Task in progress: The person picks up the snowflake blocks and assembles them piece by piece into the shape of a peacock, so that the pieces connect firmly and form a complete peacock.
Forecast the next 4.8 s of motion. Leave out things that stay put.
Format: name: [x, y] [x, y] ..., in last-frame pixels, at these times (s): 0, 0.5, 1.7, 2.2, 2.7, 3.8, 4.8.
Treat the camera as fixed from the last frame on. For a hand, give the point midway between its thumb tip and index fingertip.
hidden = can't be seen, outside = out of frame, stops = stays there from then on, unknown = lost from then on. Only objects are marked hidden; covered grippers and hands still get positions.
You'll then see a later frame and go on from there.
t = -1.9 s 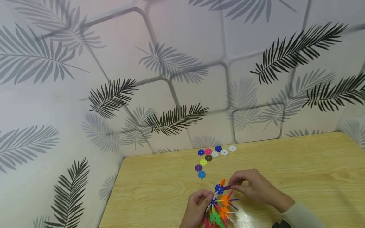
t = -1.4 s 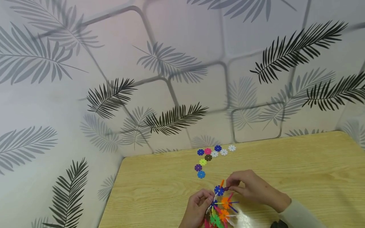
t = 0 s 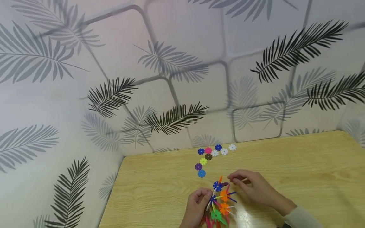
multicolored snowflake block peacock assembly: [220, 204] [223, 197] [242, 209] [236, 198] stops
purple snowflake block: [224, 184] [214, 178] hidden hidden hidden hidden hidden
white snowflake block: [232, 148] [232, 148] [232, 148] [232, 148] [232, 148] [234, 154] [243, 167]
right hand: [227, 175] [243, 184] [250, 202] [241, 190] [245, 171] [231, 151] [239, 161]

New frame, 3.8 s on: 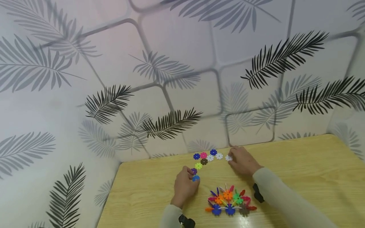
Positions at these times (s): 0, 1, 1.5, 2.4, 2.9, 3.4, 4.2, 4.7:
light blue snowflake block: [196, 178] [196, 184] [209, 188] [215, 193] [216, 191] [216, 192] [213, 190] [212, 190]
white snowflake block: [229, 158] [237, 170] [225, 182] [221, 190] [220, 188] [220, 189] [214, 181] [213, 181]
white snowflake block: [220, 156] [220, 156] [220, 156] [220, 156] [220, 156] [220, 156] [219, 156] [223, 168]
left hand: [196, 173] [197, 175] [208, 179] [213, 185] [214, 183] [214, 183] [209, 182] [208, 182]
right hand: [226, 155] [234, 165] [224, 177] [221, 184] [220, 184] [218, 183] [217, 156] [219, 166]

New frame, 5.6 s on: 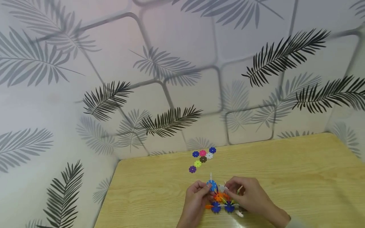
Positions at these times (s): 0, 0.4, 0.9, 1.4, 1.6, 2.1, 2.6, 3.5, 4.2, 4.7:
white snowflake block: [211, 177] [213, 178] [213, 178] [213, 179] [211, 179] [207, 175] [206, 175] [203, 179] stops
white snowflake block: [222, 189] [221, 192] [220, 191] [221, 191] [219, 191] [216, 187] [215, 187] [217, 183] stops
dark blue snowflake block: [213, 150] [213, 150] [213, 150] [213, 150] [213, 150] [213, 150] [212, 150] [224, 165] [229, 172] [227, 182]
right hand: [222, 184] [219, 189] [219, 189] [220, 189] [218, 187] [218, 156] [214, 150] [225, 163] [226, 168] [225, 177]

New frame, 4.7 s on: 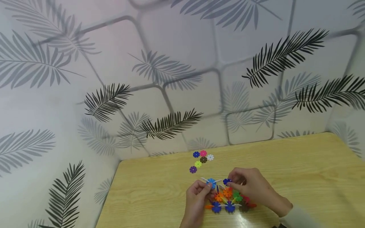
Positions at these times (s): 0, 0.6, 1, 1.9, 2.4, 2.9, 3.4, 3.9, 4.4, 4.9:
light blue snowflake block: [211, 184] [214, 184] [214, 184] [215, 184] [215, 183] [217, 185] [217, 185] [221, 187] [220, 189] [221, 191]
white snowflake block: [204, 179] [206, 181] [207, 181] [207, 182] [207, 182] [209, 181] [210, 182] [214, 182] [216, 182] [218, 183]
white snowflake block: [218, 181] [221, 182] [221, 181] [221, 180] [222, 179] [224, 181] [224, 184] [228, 188] [225, 195] [226, 198]
dark blue snowflake block: [227, 182] [218, 191] [218, 190] [218, 188] [218, 188] [221, 191] [220, 194] [221, 195] [215, 197] [216, 198]
white snowflake block: [210, 157] [210, 157] [210, 157] [210, 157] [210, 157] [210, 157] [210, 157] [210, 157] [209, 158] [218, 166]
left hand: [209, 179] [210, 181] [212, 181] [213, 181] [215, 181] stops
right hand: [225, 177] [218, 188] [218, 189] [217, 188] [217, 187] [219, 190] [226, 179] [217, 155] [211, 156] [217, 163]

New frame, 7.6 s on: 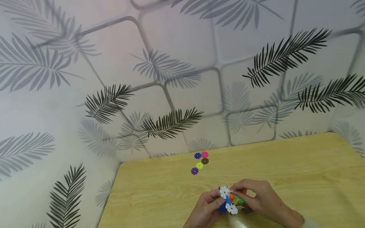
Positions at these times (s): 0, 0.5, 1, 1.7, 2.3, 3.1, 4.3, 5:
multicolored snowflake block peacock assembly: [236, 201] [236, 201] [236, 201] [236, 201] [236, 201] [228, 202] [237, 194] [244, 191]
light blue snowflake block: [228, 200] [229, 195] [231, 195] [232, 197] [225, 192] [218, 189] [215, 189] [226, 203]
white snowflake block: [224, 192] [225, 187] [226, 188] [228, 188] [221, 185] [214, 181] [211, 182] [223, 195]
white snowflake block: [232, 208] [235, 201] hidden hidden [229, 198] [224, 193] [220, 196] [231, 212]
dark blue snowflake block: [222, 208] hidden hidden hidden [220, 201] [214, 198] [211, 196] [220, 208]
white snowflake block: [230, 191] [229, 185] [229, 186] [231, 188] [224, 185] [217, 181] [217, 181] [231, 192]
left hand: [225, 190] [223, 187] [226, 187] [226, 188] [220, 185] [213, 181] [212, 182] [221, 192]
right hand: [229, 186] [233, 183] [230, 188] [232, 188] [233, 186] [228, 193] [238, 184] [239, 183]

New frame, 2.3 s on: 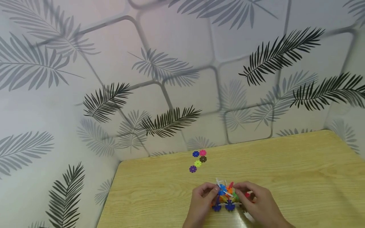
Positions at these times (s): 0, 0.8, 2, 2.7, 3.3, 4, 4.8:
multicolored snowflake block peacock assembly: [232, 199] [225, 198] [234, 190] [240, 187] [240, 190] [240, 192] hidden
light blue snowflake block: [222, 189] [215, 186] [213, 186] [223, 200] [224, 202] [224, 202] [223, 198]
white snowflake block: [218, 182] [211, 179] [209, 179] [221, 192] [221, 194] [221, 194] [220, 191]
white snowflake block: [226, 195] [222, 190] [217, 192] [228, 208] [227, 211] [227, 211] [226, 205]
dark blue snowflake block: [218, 198] [212, 195] [209, 193] [217, 204] [219, 206] [219, 206] [216, 206]
white snowflake block: [222, 182] [214, 178] [214, 178] [228, 188] [229, 192] [230, 192] [225, 191]
left hand: [217, 182] [211, 178] [209, 179] [218, 189] stops
right hand: [231, 183] [226, 190] [235, 181] [236, 180] [236, 181] [236, 183] unknown

